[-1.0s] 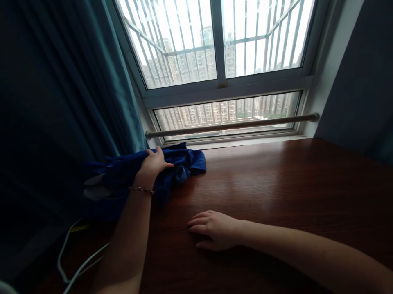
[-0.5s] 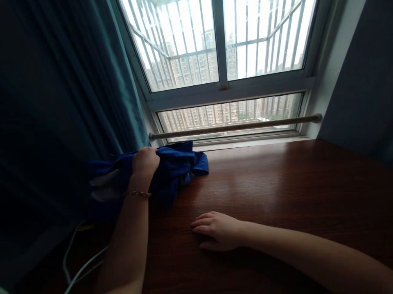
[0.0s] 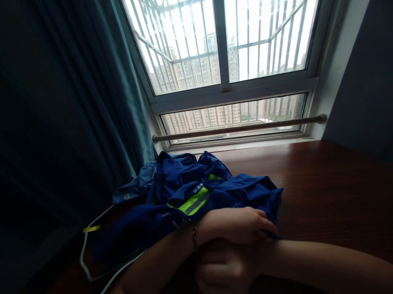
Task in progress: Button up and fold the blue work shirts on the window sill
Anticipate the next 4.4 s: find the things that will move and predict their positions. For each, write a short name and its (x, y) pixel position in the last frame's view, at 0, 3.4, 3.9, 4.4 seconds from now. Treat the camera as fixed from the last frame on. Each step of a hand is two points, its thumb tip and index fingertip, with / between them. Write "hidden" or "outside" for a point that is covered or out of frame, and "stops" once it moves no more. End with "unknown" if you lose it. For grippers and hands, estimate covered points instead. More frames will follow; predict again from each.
dark blue work shirt with neon reflective stripes: (190, 200) hidden (266, 204) (244, 218)

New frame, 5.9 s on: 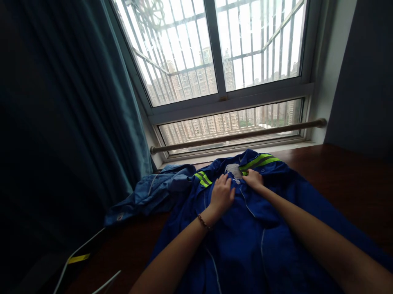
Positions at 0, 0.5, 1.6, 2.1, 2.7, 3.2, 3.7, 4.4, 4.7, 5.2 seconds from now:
dark blue work shirt with neon reflective stripes: (243, 225) (242, 228) (246, 225) (245, 226) (247, 232) (245, 233) (242, 232) (244, 230) (243, 230) (245, 225)
left hand: (233, 188)/(230, 178) (208, 186)/(205, 184) (239, 174)/(239, 175) (234, 170)/(235, 176) (236, 177)/(235, 180) (242, 187)/(240, 182) (237, 184)/(238, 181) (237, 183)/(238, 180) (237, 182)/(238, 180) (243, 184)/(241, 184)
right hand: (242, 176)/(245, 173) (244, 175)/(240, 171) (252, 177)/(253, 175) (256, 178)/(253, 175) (289, 239)/(282, 234) (246, 179)/(242, 178) (239, 186)/(239, 184) (243, 185)/(241, 188) (243, 184)/(242, 184) (240, 172)/(239, 174)

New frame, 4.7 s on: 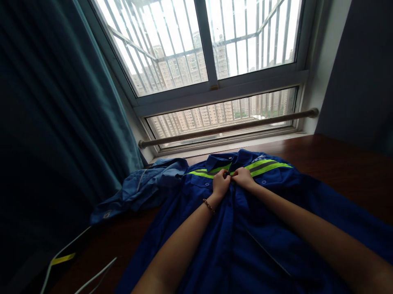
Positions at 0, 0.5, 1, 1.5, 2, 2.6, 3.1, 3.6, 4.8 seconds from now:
right hand: (233, 177)/(233, 177) (230, 165)/(230, 167) (233, 171)/(233, 172) (236, 175)/(234, 173) (238, 170)/(236, 167) (236, 175)/(233, 172) (236, 176)/(232, 174) (234, 177)/(232, 175) (228, 176)/(226, 175)

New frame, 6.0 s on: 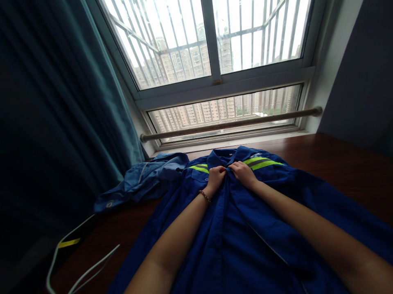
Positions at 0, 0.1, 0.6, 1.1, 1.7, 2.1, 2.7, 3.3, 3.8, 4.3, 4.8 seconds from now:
right hand: (232, 169)/(230, 169) (232, 170)/(229, 169) (233, 170)/(232, 172) (233, 169)/(232, 171) (231, 169)/(230, 170) (232, 169)/(232, 171) (233, 168)/(233, 170) (235, 165)/(234, 168) (233, 165)/(230, 166) (227, 170)/(228, 168) (234, 183)/(241, 183)

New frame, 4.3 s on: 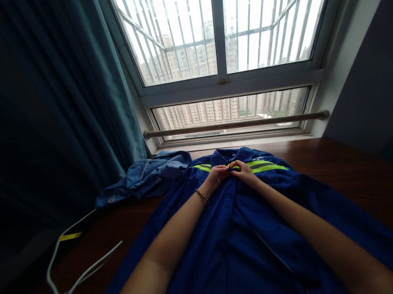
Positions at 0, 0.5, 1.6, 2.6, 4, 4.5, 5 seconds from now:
dark blue work shirt with neon reflective stripes: (235, 220) (235, 219) (235, 219) (237, 210) stops
left hand: (230, 169)/(229, 168) (225, 173)/(225, 167) (238, 197)/(242, 190) (236, 180)/(238, 175) (234, 184)/(240, 183) (239, 180)/(241, 182) (241, 180)/(238, 178)
right hand: (231, 171)/(231, 168) (238, 185)/(245, 184) (245, 211)/(239, 203) (239, 190)/(239, 176) (244, 180)/(245, 179) (244, 177)/(243, 176) (239, 176)/(241, 176)

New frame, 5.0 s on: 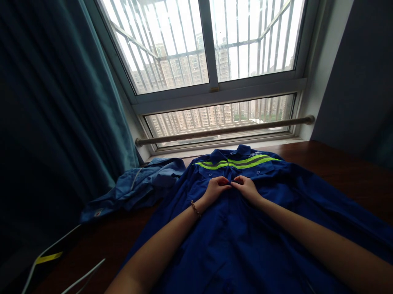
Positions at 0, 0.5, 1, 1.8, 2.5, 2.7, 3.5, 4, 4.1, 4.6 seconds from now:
left hand: (233, 187)/(230, 185) (234, 190)/(230, 186) (233, 189)/(229, 187) (233, 190)/(228, 189) (230, 189)/(225, 189) (228, 189)/(224, 188) (228, 190)/(228, 190) (226, 190)/(227, 187) (227, 190)/(227, 185) (226, 175)/(227, 172)
right hand: (232, 183)/(233, 182) (233, 186)/(233, 184) (233, 184)/(233, 183) (231, 187)/(230, 184) (229, 191)/(230, 184) (233, 192)/(229, 187) (234, 190)/(233, 188) (232, 193)/(230, 190) (233, 191)/(231, 188) (238, 184)/(237, 184)

